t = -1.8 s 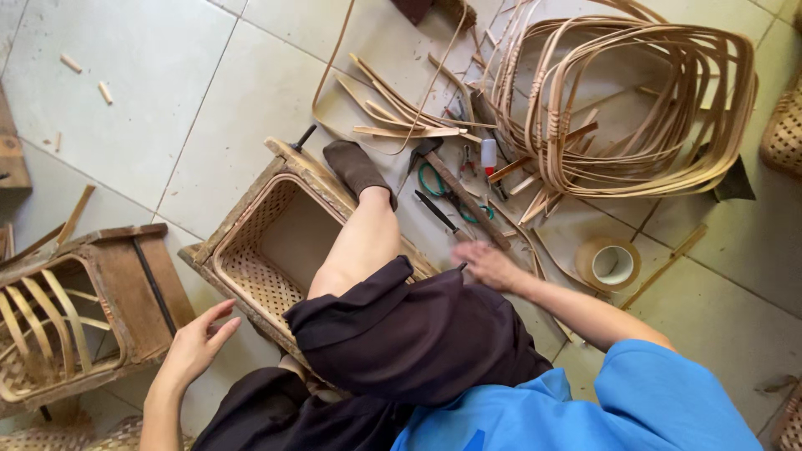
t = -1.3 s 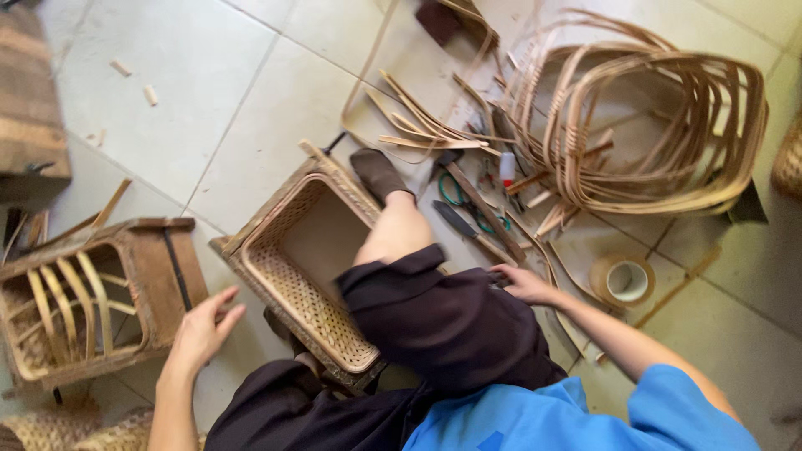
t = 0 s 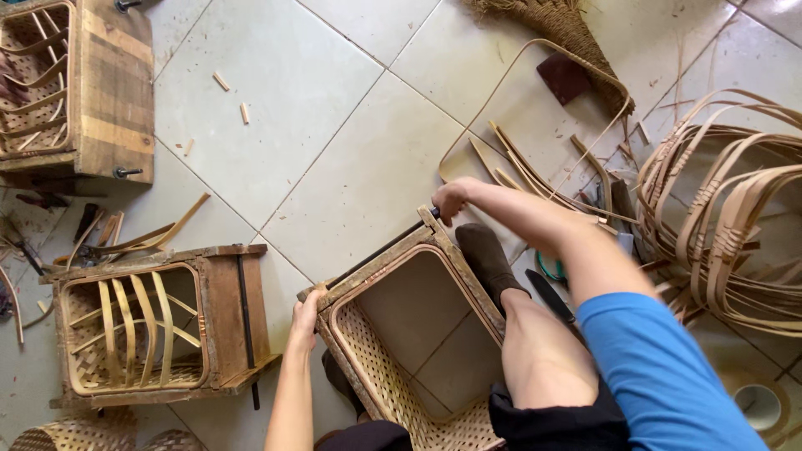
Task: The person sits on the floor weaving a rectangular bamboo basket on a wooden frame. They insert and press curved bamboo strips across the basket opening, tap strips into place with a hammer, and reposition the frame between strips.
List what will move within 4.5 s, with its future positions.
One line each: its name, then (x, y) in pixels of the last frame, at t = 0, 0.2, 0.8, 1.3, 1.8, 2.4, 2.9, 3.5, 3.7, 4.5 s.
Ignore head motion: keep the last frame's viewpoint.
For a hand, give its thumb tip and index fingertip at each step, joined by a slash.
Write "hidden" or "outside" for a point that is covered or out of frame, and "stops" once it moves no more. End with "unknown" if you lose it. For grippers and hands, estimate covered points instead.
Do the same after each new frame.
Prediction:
wooden frame with woven bamboo basket: (416, 341) (420, 341) (425, 341) (425, 339) (429, 340) (434, 340) (433, 338) (439, 335) (435, 337) (435, 343)
black socket wrench: (437, 210) (458, 199) (462, 195) (463, 189) (466, 189) (467, 188) (469, 185) hidden hidden (468, 187)
left hand: (324, 289)/(329, 291) (325, 285)/(317, 278) (323, 283)/(312, 273) (325, 277)/(315, 265) (328, 275)/(321, 264) (330, 276)/(323, 265) (330, 275)/(323, 264) (330, 272)/(324, 264) (328, 273)/(322, 264) (327, 277)/(309, 276)
right hand: (445, 230)/(449, 222) (442, 207)/(442, 204) (436, 212)/(440, 206) (433, 214)/(435, 203) (428, 193)/(423, 187) (428, 202)/(418, 186) (437, 217)/(436, 214) (434, 211)/(419, 185) (431, 209)/(430, 199) (428, 210)/(425, 201)

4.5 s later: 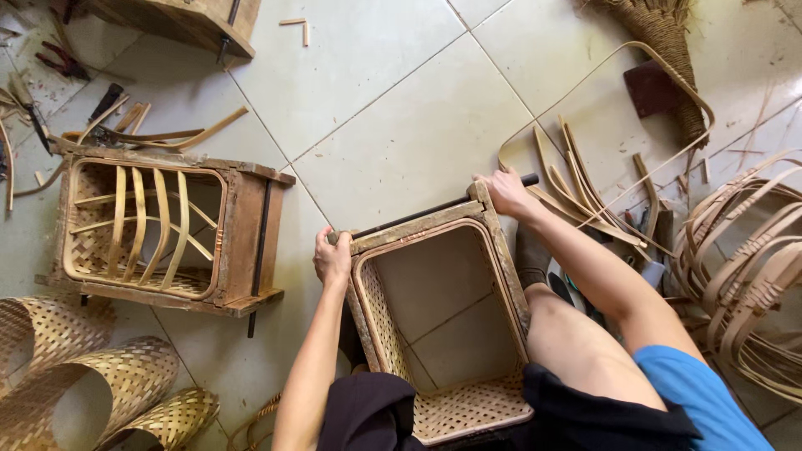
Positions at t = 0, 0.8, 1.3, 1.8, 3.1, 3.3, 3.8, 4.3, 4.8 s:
wooden frame with woven bamboo basket: (439, 326) (428, 337) (408, 333) (407, 332) (419, 330) stops
left hand: (347, 233)/(328, 227) (336, 242)/(317, 234) (329, 248)/(312, 240) (329, 245)/(317, 236) (330, 243)/(313, 235) (330, 241)/(314, 233) (332, 241)/(316, 234) (334, 238)/(317, 232) (334, 238)/(322, 232)
right hand: (470, 196)/(468, 185) (486, 181)/(475, 175) (474, 192)/(469, 182) (477, 189)/(470, 174) (475, 183)/(470, 173) (477, 184)/(469, 176) (475, 187)/(474, 168) stops

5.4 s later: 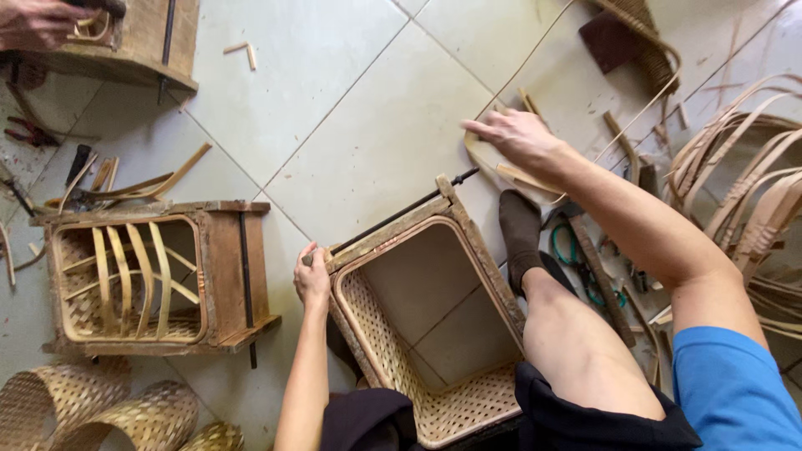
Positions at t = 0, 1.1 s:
left hand: (319, 248)/(311, 244) (383, 334)/(357, 308)
right hand: (475, 141)/(459, 136) (484, 270)/(485, 203)

